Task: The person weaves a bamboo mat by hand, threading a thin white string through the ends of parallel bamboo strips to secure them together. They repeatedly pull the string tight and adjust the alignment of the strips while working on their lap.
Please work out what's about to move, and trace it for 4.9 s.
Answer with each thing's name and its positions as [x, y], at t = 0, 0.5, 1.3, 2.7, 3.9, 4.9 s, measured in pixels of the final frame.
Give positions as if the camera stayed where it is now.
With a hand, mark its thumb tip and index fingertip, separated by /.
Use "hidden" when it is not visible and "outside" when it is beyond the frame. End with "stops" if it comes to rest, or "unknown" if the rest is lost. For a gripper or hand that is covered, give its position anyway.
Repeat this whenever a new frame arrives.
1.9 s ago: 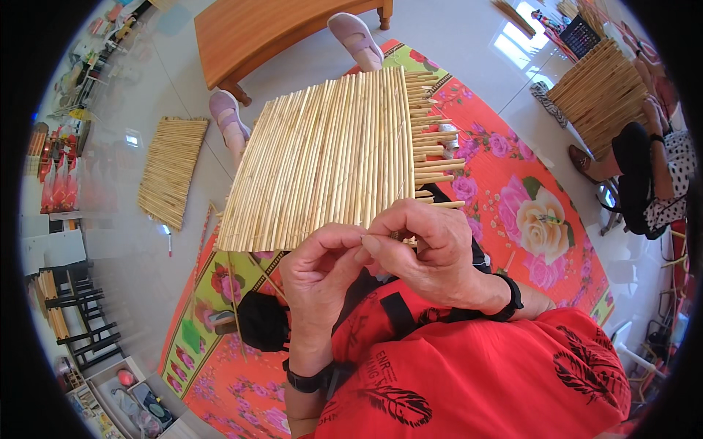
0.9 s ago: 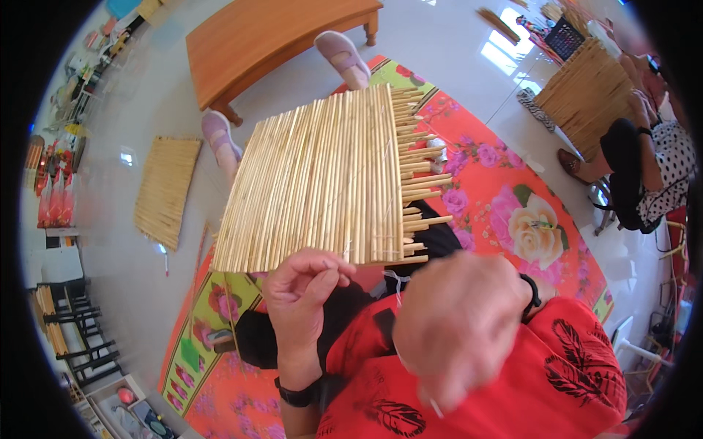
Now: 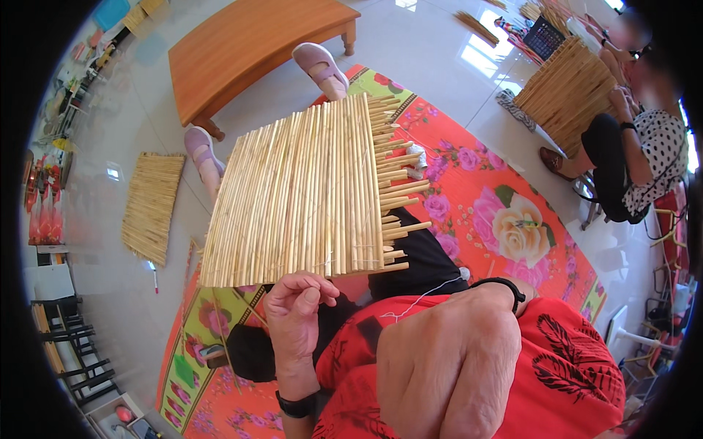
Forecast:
thin white string: [398, 316] [395, 304] [380, 317] [306, 285] [306, 279] hidden
left hand: [314, 292]/[313, 286] [310, 289]/[310, 285] [304, 286]/[303, 280] [295, 288]/[293, 282] [294, 283]/[293, 277] [312, 283]/[308, 272]
right hand: outside outside outside [316, 282]/[319, 285] [317, 281]/[320, 280] [310, 266]/[323, 271]

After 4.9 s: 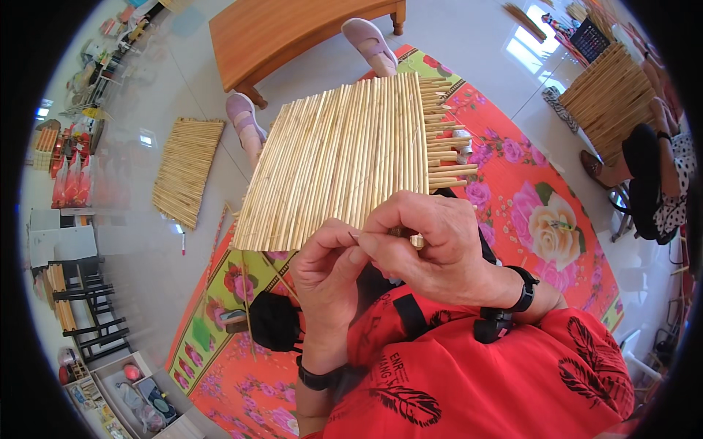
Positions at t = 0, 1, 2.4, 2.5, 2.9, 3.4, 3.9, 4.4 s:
thin white string: hidden hidden hidden hidden [554, 264] [549, 280] [541, 300] [530, 324]
left hand: [362, 249]/[359, 238] [367, 251]/[362, 243] [369, 256]/[362, 246] [367, 257]/[359, 247] [365, 262]/[358, 256] [359, 256]/[358, 248] [343, 257]/[340, 228] [348, 262]/[346, 257]

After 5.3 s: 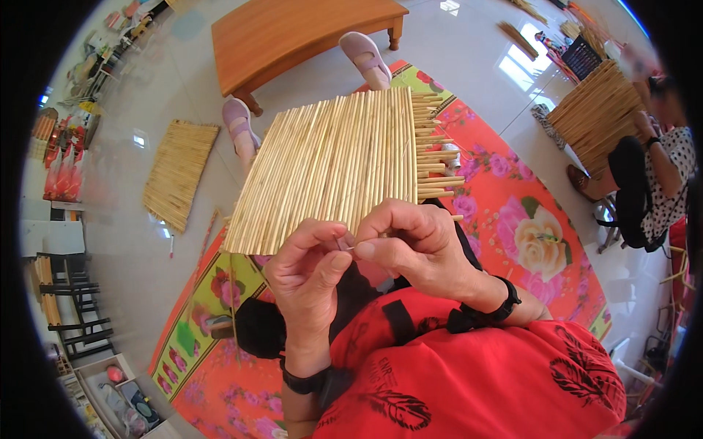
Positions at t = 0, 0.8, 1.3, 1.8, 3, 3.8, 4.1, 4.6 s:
small metal needle: [338, 243] [348, 248] [350, 244] [356, 242] [357, 244] [359, 246] hidden hidden
left hand: [349, 257]/[335, 228] [347, 255]/[342, 244] [357, 261]/[351, 245] [366, 260]/[355, 245] [369, 262]/[359, 247] [373, 261]/[363, 248] stops
right hand: [362, 242]/[363, 248] [365, 248]/[366, 250] [367, 249]/[376, 243] stops

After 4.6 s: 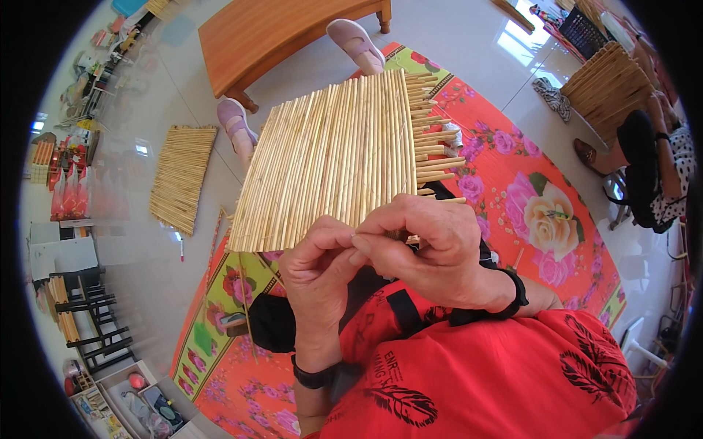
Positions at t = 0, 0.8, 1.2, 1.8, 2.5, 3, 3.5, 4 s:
thin white string: hidden hidden hidden [427, 277] [429, 272] [446, 270] [445, 267] [434, 284]
left hand: [367, 251]/[358, 240] [364, 251]/[355, 239] [366, 261]/[355, 243] [353, 262]/[348, 252] [351, 259]/[350, 249] [348, 258]/[347, 248] [345, 250]/[345, 241] [349, 250]/[348, 241]
right hand: [359, 242]/[368, 238] [362, 235]/[363, 235] [360, 247]/[361, 244] outside outside outside outside outside

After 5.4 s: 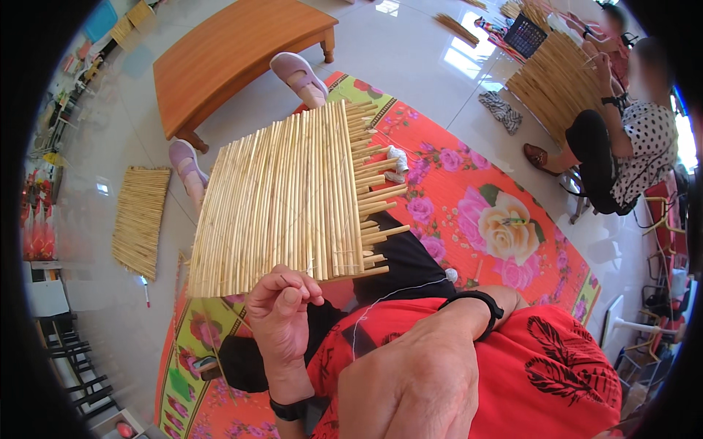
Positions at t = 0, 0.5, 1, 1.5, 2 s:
thin white string: [365, 313] [286, 306] [326, 323] stops
small metal needle: hidden [290, 289] [268, 293] [269, 298] [267, 289]
left hand: [293, 293]/[295, 285] [283, 294]/[278, 285] [279, 307]/[263, 276] [282, 307]/[267, 286] [276, 297]/[273, 287]
right hand: outside [307, 302]/[309, 314] [293, 291]/[296, 295] [290, 298]/[291, 297] [292, 293]/[294, 291]

